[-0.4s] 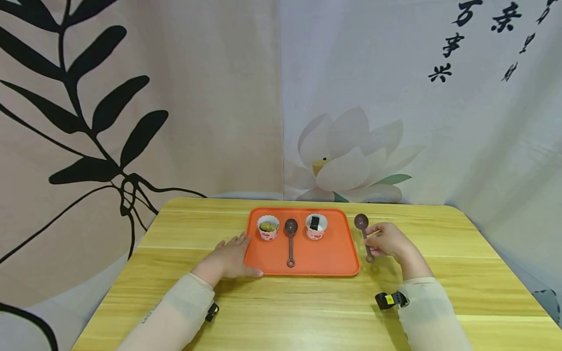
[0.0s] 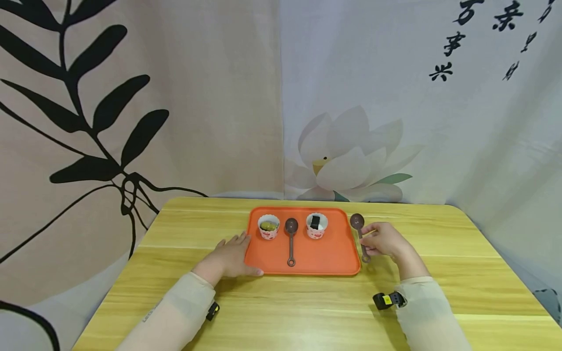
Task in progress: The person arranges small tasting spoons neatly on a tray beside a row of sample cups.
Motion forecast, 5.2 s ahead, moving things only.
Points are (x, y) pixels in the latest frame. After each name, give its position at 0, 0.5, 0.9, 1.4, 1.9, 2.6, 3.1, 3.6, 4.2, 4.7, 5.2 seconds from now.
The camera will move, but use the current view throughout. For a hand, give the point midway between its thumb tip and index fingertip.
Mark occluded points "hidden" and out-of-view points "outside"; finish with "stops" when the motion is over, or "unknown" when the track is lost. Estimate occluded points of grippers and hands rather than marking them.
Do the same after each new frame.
brown plastic spoon: (361, 237) (353, 237) (348, 239) (345, 240) (340, 240) stops
right hand: (356, 237) (347, 238) (343, 239) (339, 240) (334, 241) (332, 243) (333, 244) (333, 243) (334, 244) (336, 242) (339, 241)

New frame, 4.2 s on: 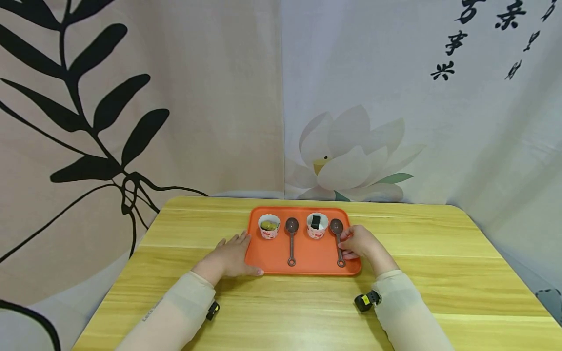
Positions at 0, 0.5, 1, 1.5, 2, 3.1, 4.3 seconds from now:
right hand: (335, 243) (337, 242) (339, 241) (342, 239) (349, 240) (361, 240) (375, 233)

